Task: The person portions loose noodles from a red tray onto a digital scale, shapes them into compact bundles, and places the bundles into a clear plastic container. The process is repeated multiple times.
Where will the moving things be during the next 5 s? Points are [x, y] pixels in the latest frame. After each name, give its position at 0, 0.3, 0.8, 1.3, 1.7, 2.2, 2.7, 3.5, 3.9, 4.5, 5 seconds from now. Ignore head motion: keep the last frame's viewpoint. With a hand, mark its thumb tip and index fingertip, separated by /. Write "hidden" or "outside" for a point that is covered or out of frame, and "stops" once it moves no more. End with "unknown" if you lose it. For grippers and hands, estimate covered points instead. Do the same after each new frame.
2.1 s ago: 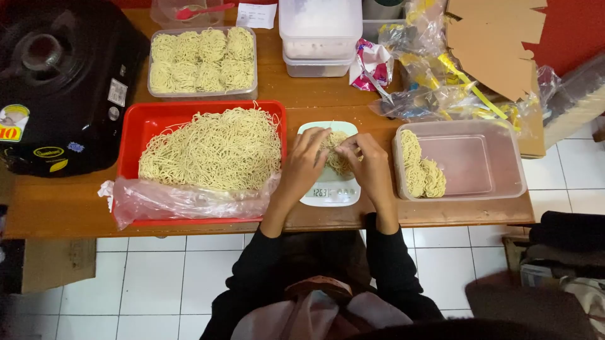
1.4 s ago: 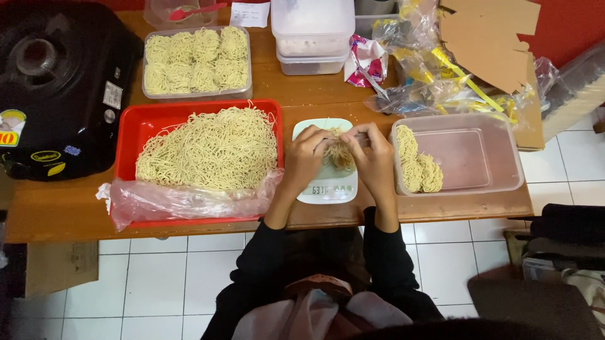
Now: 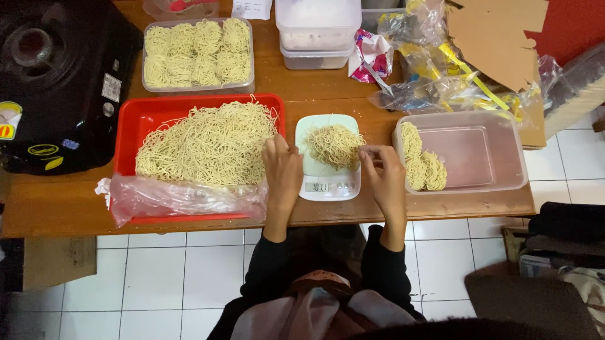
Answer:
portion of yellow noodles: [335, 145] [335, 145] [334, 146] [344, 156] [348, 150] [336, 151] [336, 151] [345, 155] [348, 151] [347, 154] [331, 149]
pinch of noodle strands: hidden hidden hidden hidden [380, 111] [334, 135] [228, 158] hidden hidden hidden hidden
pinch of noodle strands: hidden hidden hidden hidden hidden hidden hidden hidden [351, 114] [416, 79] [315, 123]
left hand: [300, 157]/[295, 157] [310, 158]/[306, 161] [321, 151]/[325, 146] [342, 140]/[345, 136] [344, 136]/[342, 133] [315, 127]/[318, 113] [219, 152]/[222, 147] [343, 141]/[345, 131] [342, 136]/[343, 132] [344, 131]/[353, 132] [317, 128]/[318, 127]
right hand: [361, 153]/[361, 149] [360, 154]/[360, 149] [342, 150]/[348, 142] [353, 128]/[354, 130] [397, 109]/[401, 109] [348, 131]/[350, 125] [230, 163]/[227, 157] [344, 130]/[348, 131] [361, 113]/[361, 114] [432, 89]/[434, 82] [315, 128]/[312, 121]

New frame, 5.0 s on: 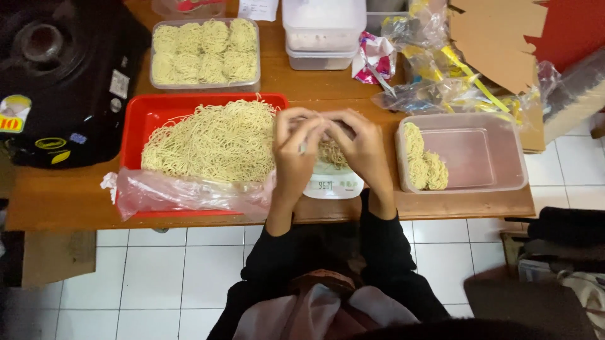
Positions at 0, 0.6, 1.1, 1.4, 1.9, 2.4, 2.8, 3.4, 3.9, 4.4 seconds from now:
portion of yellow noodles: [334, 149] [334, 149] [334, 149] [334, 149] [336, 144] [338, 144] [343, 137] [347, 133] [336, 139] [328, 123]
left hand: [324, 124]/[324, 123] [223, 138]/[222, 131] [288, 135]/[288, 134] [314, 140]/[319, 136] [309, 141]/[313, 134] [325, 142]/[328, 133] [332, 146]/[327, 129] [333, 147]/[329, 124] [336, 139]/[340, 142] [327, 134]/[333, 142]
right hand: [322, 125]/[318, 117] [212, 138]/[204, 128] [354, 142]/[352, 136] [363, 146]/[361, 139] [333, 163]/[349, 129] [346, 148]/[358, 142] [357, 129]/[359, 127] [373, 123]/[369, 117] [330, 140]/[332, 126] [322, 149]/[334, 134]

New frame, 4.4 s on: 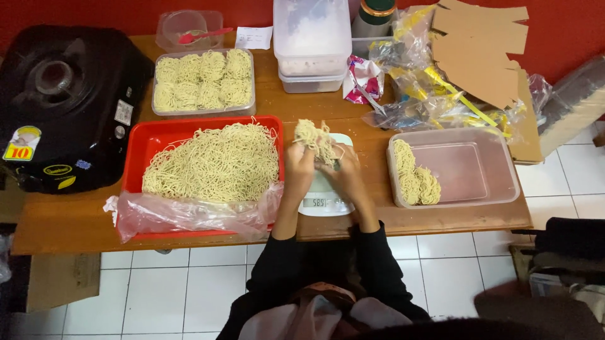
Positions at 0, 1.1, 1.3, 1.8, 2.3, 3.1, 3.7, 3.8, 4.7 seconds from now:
portion of yellow noodles: [317, 143] [325, 144] [324, 141] [324, 145] [317, 146] [324, 155] [320, 149] [321, 150] [313, 142]
left hand: [315, 153]/[321, 160] [325, 155]/[323, 164] [322, 153]/[324, 155] [319, 150]/[326, 157] [328, 144]/[326, 143] [318, 153]/[329, 159] [323, 155]/[330, 162] [324, 155]/[330, 162] [316, 149]/[314, 143]
right hand: [312, 167]/[324, 152] [325, 143]/[330, 130] [330, 147]/[337, 129] [323, 165]/[338, 151] [318, 178]/[319, 163] [334, 155]/[331, 142] [338, 154]/[329, 150] [338, 155]/[328, 153] [317, 195]/[318, 184]

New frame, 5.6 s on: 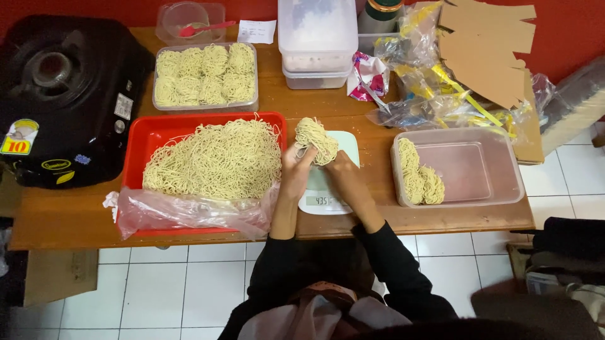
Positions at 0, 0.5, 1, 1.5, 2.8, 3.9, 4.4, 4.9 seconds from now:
portion of yellow noodles: [317, 141] [323, 148] [323, 148] [325, 146] [343, 152] hidden [349, 155] hidden
left hand: [318, 150]/[315, 138] [326, 153]/[328, 146] [328, 156]/[326, 141] [338, 151]/[324, 125] [346, 168]/[349, 152] [338, 147]/[352, 144] [325, 163]/[336, 133] [335, 170]/[349, 145]
right hand: [322, 168]/[321, 163] [338, 144]/[339, 141] [336, 148]/[344, 139] [341, 141]/[312, 139] [367, 146]/[331, 139] [368, 137]/[332, 139] [361, 139]/[332, 131] [355, 146]/[339, 150]

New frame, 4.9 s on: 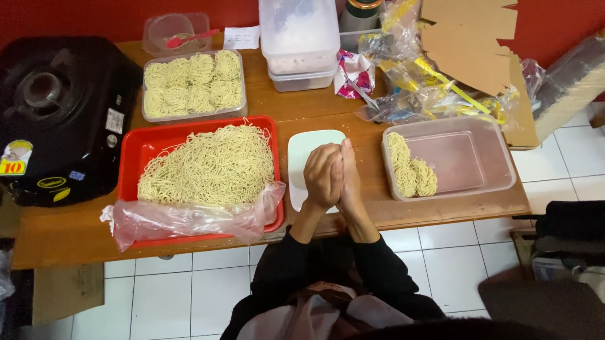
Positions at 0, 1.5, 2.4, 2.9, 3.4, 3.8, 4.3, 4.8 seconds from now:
left hand: [321, 165]/[334, 140] [336, 177]/[347, 165] [393, 150]/[382, 129] [392, 153]/[386, 128] stops
right hand: [343, 141]/[328, 146] [336, 147]/[321, 172] [422, 128]/[424, 138] [411, 141]/[419, 140] [422, 152]/[430, 159] [415, 165]/[424, 162] [412, 181]/[424, 178] [437, 173]/[431, 170]

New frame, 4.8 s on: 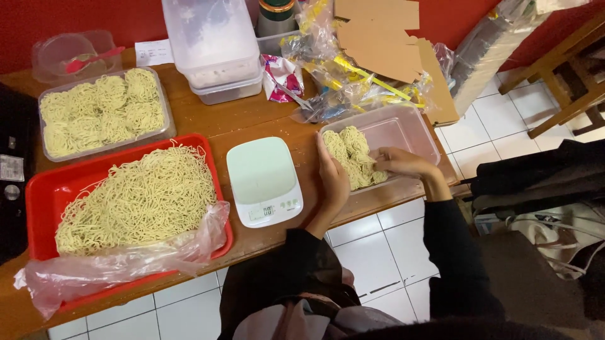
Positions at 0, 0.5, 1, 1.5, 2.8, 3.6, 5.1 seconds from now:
left hand: [329, 156]/[317, 132] [329, 155]/[318, 131] [330, 155]/[319, 131] [329, 156]/[318, 130] [327, 156]/[318, 132] [177, 196]/[171, 170] [151, 226]/[80, 231]
right hand: [376, 166]/[371, 164] [366, 178]/[367, 171] [365, 177]/[363, 171] [358, 135]/[363, 144] [356, 130]/[359, 132] [212, 188]/[202, 175] [127, 203]/[130, 184]

